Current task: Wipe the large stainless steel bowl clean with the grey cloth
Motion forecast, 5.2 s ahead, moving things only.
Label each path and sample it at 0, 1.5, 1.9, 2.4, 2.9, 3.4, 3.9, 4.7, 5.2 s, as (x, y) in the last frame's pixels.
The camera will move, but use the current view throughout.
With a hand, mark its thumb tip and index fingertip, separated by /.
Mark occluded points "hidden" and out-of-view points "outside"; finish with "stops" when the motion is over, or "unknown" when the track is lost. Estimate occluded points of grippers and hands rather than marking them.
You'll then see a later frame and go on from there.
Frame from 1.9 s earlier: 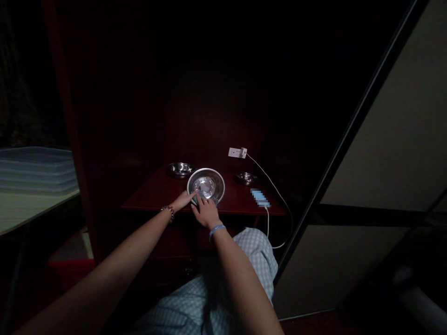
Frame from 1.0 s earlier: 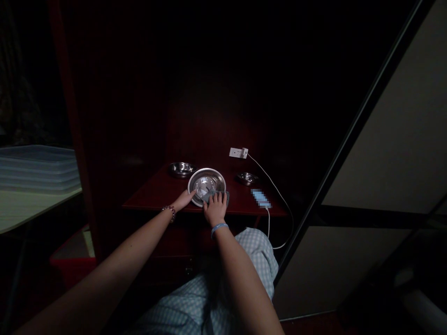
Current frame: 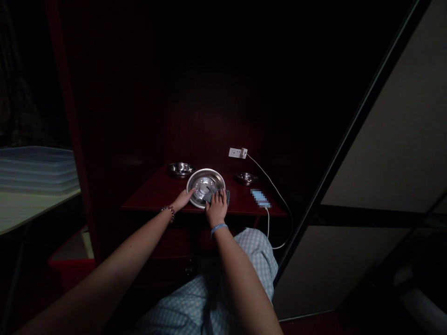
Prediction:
grey cloth: (217, 196) (213, 197) (214, 198) (203, 198) (212, 198) (211, 199) (204, 198) stops
right hand: (206, 201)/(211, 193) (202, 201)/(204, 197) (202, 202)/(207, 196) (194, 204)/(199, 194) (201, 201)/(205, 198) (199, 203)/(205, 197) (191, 211)/(199, 197) (194, 214)/(199, 196) (194, 214)/(199, 196)

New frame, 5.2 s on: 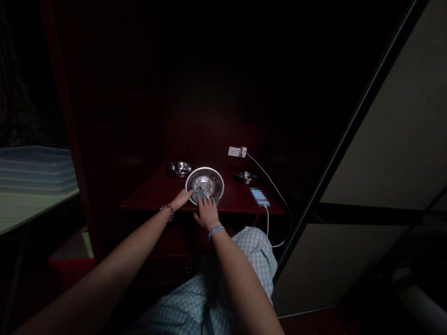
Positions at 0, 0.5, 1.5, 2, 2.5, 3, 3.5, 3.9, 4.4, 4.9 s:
grey cloth: (204, 197) (204, 197) (204, 197) (204, 197) (204, 197) (204, 197) (211, 197) (214, 196) (209, 197) (200, 197)
right hand: (194, 213)/(198, 195) (194, 213)/(198, 195) (194, 213)/(198, 195) (194, 213)/(198, 195) (194, 213)/(198, 195) (194, 213)/(198, 195) (194, 208)/(205, 196) (201, 202)/(207, 193) (197, 202)/(205, 196) (190, 204)/(194, 194)

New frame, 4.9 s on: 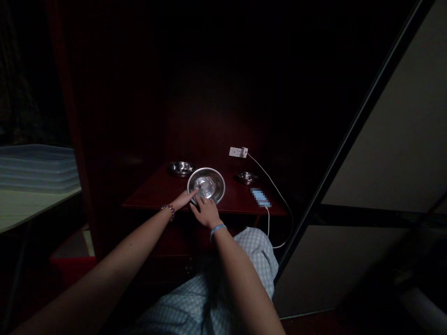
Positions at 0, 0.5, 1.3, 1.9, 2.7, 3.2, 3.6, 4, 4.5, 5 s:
grey cloth: (200, 197) (211, 197) (200, 197) (207, 197) (205, 197) (201, 198) (199, 197) (201, 197) (212, 197) (203, 197)
right hand: (191, 204)/(195, 194) (198, 201)/(206, 197) (191, 203)/(195, 194) (196, 201)/(201, 199) (194, 203)/(199, 197) (192, 205)/(197, 196) (188, 208)/(195, 194) (191, 205)/(196, 195) (200, 201)/(209, 195) (194, 201)/(199, 197)

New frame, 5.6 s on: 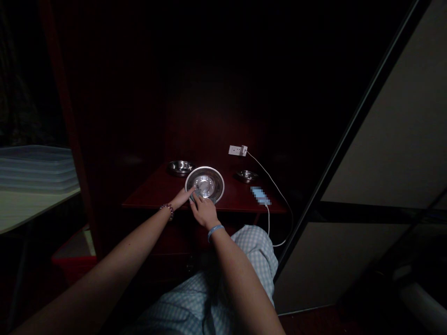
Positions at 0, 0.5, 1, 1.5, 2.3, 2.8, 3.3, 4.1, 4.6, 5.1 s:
grey cloth: (198, 195) (205, 195) (211, 197) (202, 196) (199, 196) (205, 196) stops
right hand: (190, 200)/(193, 193) (194, 199)/(201, 199) (198, 200)/(207, 195) (190, 202)/(198, 195) (189, 203)/(195, 194) (193, 201)/(200, 199) (194, 202)/(202, 197) (191, 205)/(200, 195) stops

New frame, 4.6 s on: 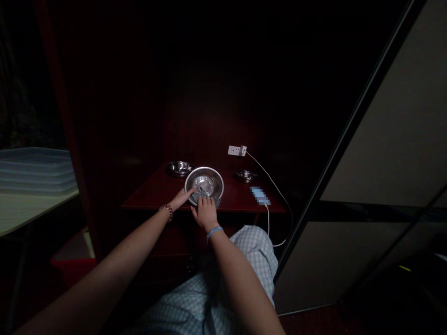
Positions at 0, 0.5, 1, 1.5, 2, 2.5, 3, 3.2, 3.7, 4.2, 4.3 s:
right hand: (191, 206)/(200, 196) (191, 206)/(198, 195) (184, 208)/(193, 192) (189, 202)/(194, 196) (196, 199)/(204, 199) (196, 201)/(205, 197) (190, 203)/(197, 197) (188, 204)/(195, 196) (193, 201)/(202, 201) stops

